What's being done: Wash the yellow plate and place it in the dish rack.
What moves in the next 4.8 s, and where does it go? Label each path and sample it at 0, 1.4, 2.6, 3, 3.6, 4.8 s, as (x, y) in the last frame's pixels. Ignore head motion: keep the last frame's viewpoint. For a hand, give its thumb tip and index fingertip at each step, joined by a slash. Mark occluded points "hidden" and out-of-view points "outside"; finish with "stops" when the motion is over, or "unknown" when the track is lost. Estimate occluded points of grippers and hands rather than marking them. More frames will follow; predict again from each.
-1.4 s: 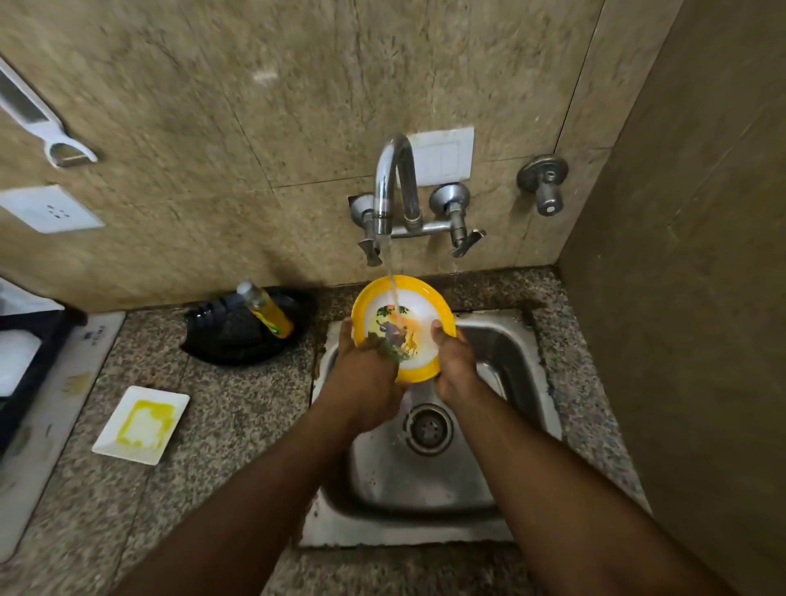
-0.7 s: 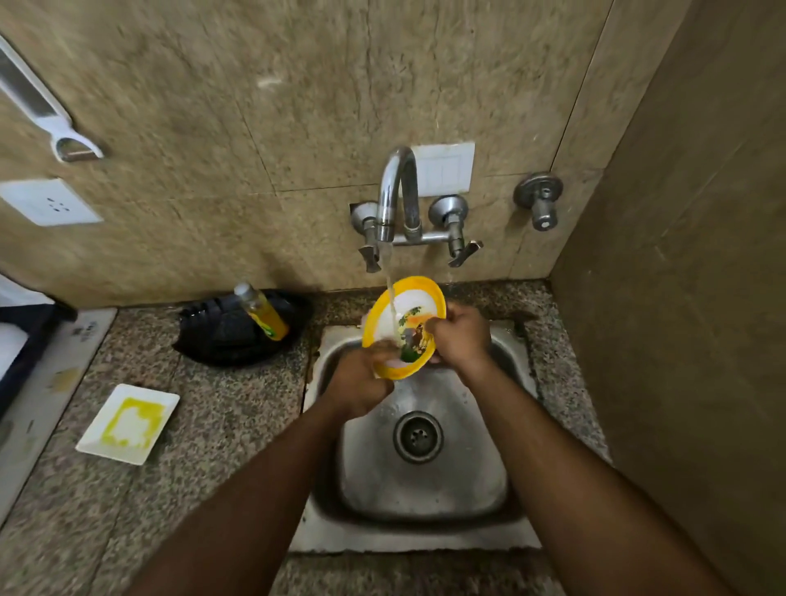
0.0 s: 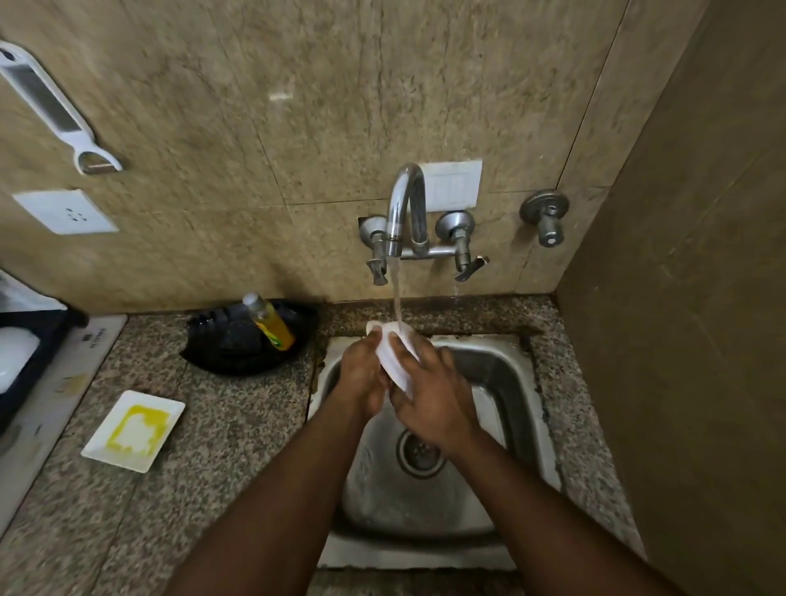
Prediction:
yellow-rimmed round plate: (395, 354) (384, 366) (405, 364) (398, 351) (402, 344) (406, 348)
left hand: (378, 329)/(399, 340) (360, 313)/(379, 329) (379, 326)/(379, 335) (407, 341)/(376, 327) (400, 315)/(403, 357) (364, 350)/(372, 334)
right hand: (395, 388)/(397, 333) (375, 393)/(384, 322) (415, 335)/(408, 333) (410, 309)/(407, 316) (400, 319)/(395, 322) (444, 348)/(438, 344)

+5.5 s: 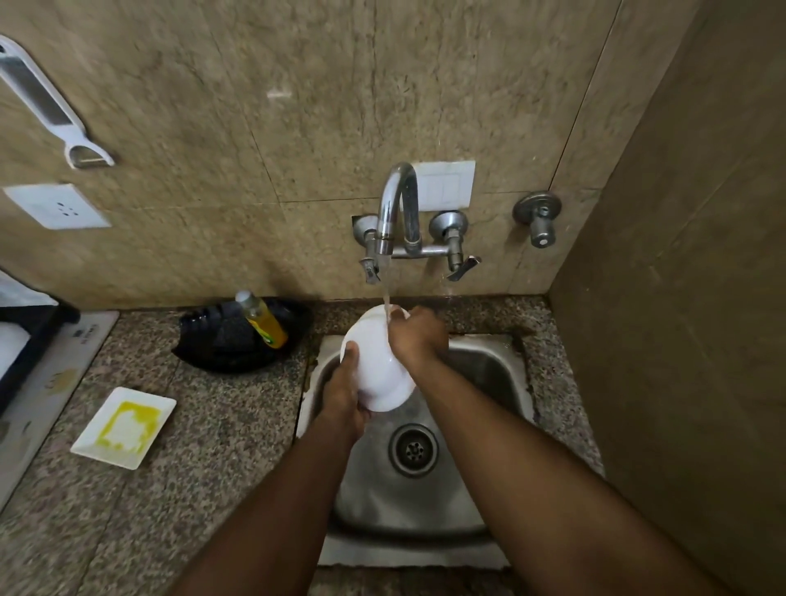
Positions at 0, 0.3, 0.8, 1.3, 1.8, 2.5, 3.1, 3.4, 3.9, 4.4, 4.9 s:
yellow-rimmed round plate: (379, 359) (381, 354) (393, 354) (396, 347) (388, 344) (384, 354) (380, 338) (383, 345) (372, 336) (378, 321) (381, 340)
left hand: (356, 338)/(369, 351) (360, 343)/(369, 355) (368, 331)/(343, 327) (363, 332)/(368, 343) (351, 347)/(357, 342) (355, 340)/(359, 330) (367, 372)/(360, 324) (353, 349)/(357, 321) (323, 344)/(322, 326) (322, 329)/(324, 315) (328, 347)/(329, 332)
right hand: (395, 308)/(403, 319) (401, 302)/(428, 316) (408, 313)/(402, 328) (402, 393)/(382, 360) (433, 351)/(416, 330) (464, 253)/(463, 264) (453, 290)/(464, 235) (433, 337)/(464, 279) (415, 317)/(418, 315) (428, 304)/(429, 300) (432, 325)/(433, 318)

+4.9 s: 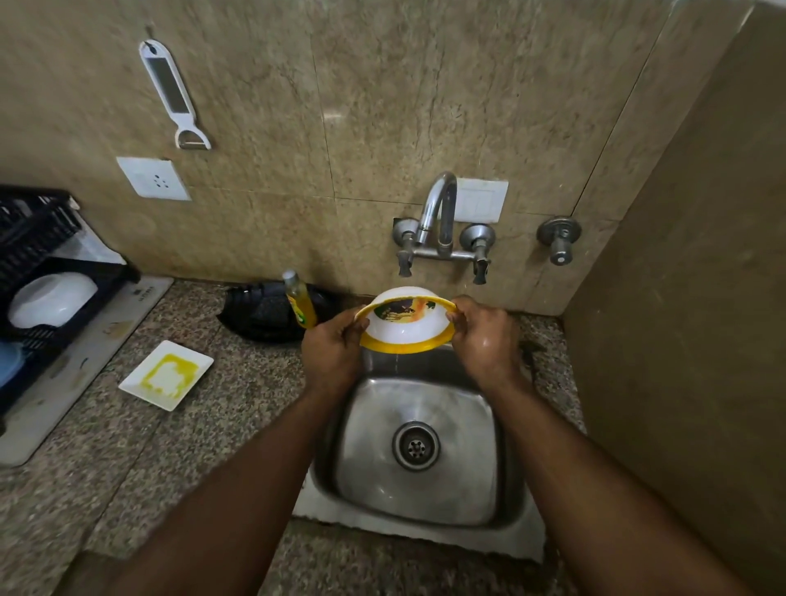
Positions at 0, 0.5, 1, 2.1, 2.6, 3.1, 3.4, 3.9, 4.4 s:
yellow-rimmed round plate: (408, 320) (359, 347) (218, 347) outside outside outside outside outside outside
left hand: (362, 317)/(364, 306) (316, 349)/(318, 338) (158, 377)/(172, 347) outside outside outside outside outside outside
right hand: (453, 313)/(455, 308) (406, 337)/(401, 353) (248, 334)/(250, 331) outside outside outside outside outside outside

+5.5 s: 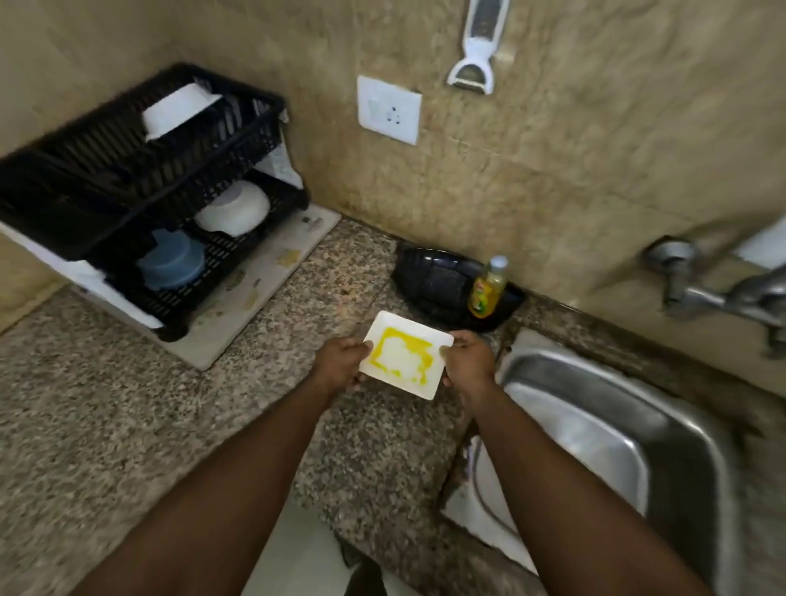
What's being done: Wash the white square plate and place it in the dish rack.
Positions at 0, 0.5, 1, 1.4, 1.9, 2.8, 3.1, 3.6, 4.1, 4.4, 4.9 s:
white square plate: (405, 354) (558, 364) (588, 358) (566, 361) (558, 348) (584, 368) (598, 384) (598, 382) (596, 377) (606, 357) (587, 364)
metal tap lever handle: (776, 343) (776, 343) (785, 346) outside stops
left hand: (368, 346)/(367, 360) (569, 347)/(577, 372) (627, 344)/(623, 365) (607, 356)/(605, 374) (617, 350)/(595, 367) (642, 398)/(615, 351) (667, 413)/(647, 367) (667, 399)/(635, 349) (648, 375)/(623, 330) (638, 401)/(640, 389) (624, 368)/(630, 396)
right hand: (443, 347)/(443, 340) (697, 357)/(700, 364) outside (666, 392)/(660, 383) (658, 389)/(642, 391) (669, 426)/(659, 406) (691, 421)/(674, 414) (695, 416)/(665, 411) (697, 415)/(688, 409) (722, 395)/(709, 391) (652, 398)/(696, 413)

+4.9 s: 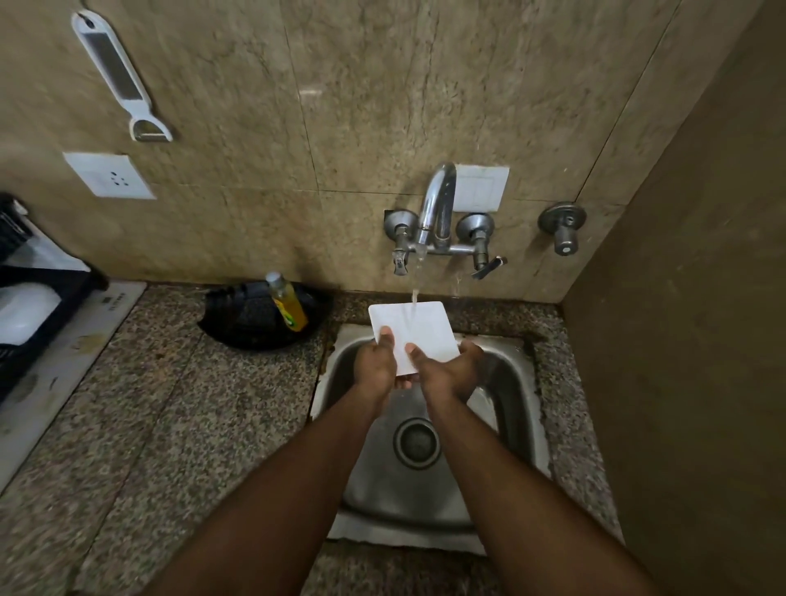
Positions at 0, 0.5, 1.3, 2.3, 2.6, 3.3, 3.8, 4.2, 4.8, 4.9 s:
white square plate: (414, 335) (413, 332) (386, 348) (430, 350) (443, 348) (429, 340) (440, 328) (424, 322) (404, 317) (408, 319)
left hand: (385, 329)/(403, 350) (407, 355)/(405, 340) (372, 348)/(384, 348) (436, 354)/(421, 317) (435, 364)/(413, 337) (401, 344)/(396, 352) (426, 330)/(405, 338) (402, 349)/(387, 345) (385, 344)/(375, 337) (391, 347)/(380, 338)
right hand: (406, 344)/(453, 342) (436, 354)/(448, 356) (411, 344)/(439, 343) (449, 341)/(440, 344) (473, 338)/(471, 341) (459, 335)/(463, 331) (462, 324)/(472, 315) (406, 341)/(444, 340) (427, 348)/(433, 335) (437, 348)/(430, 339)

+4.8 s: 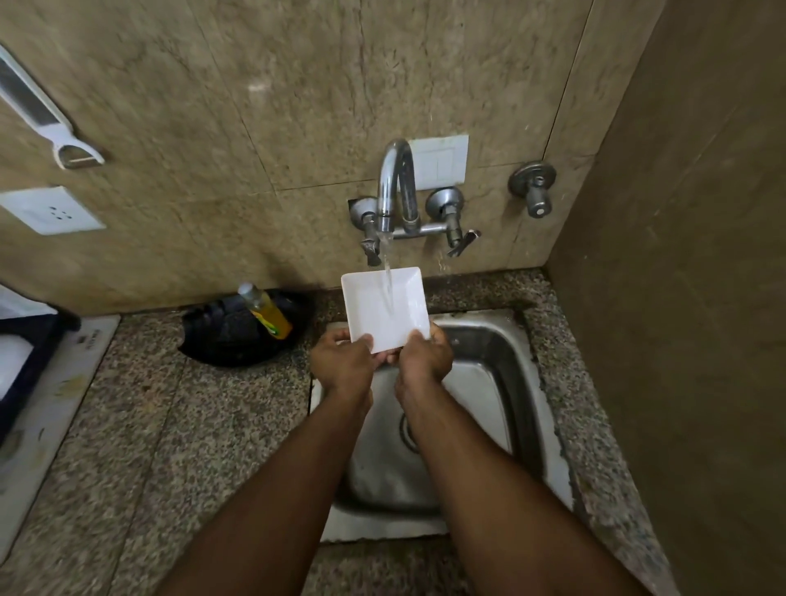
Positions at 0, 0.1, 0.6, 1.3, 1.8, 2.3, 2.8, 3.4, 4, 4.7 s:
white square plate: (386, 308) (390, 310) (388, 340) (399, 342) (399, 339) (404, 332) (402, 324) (396, 351) (418, 348) (388, 336)
left hand: (370, 340)/(358, 334) (376, 342)/(364, 335) (365, 368)/(360, 356) (363, 349)/(372, 355) (367, 317)/(370, 331) (388, 313)/(405, 318) (390, 336)/(393, 326) (381, 321)/(379, 334) (375, 314)/(394, 324) (349, 318)/(362, 325)
right hand: (414, 336)/(418, 322) (425, 334)/(416, 326) (409, 316)/(415, 324) (384, 313)/(428, 323) (422, 328)/(419, 327) (413, 368)/(411, 322) (400, 321)/(432, 292) (413, 351)/(415, 328) (453, 293)/(449, 324) (409, 318)/(405, 310)

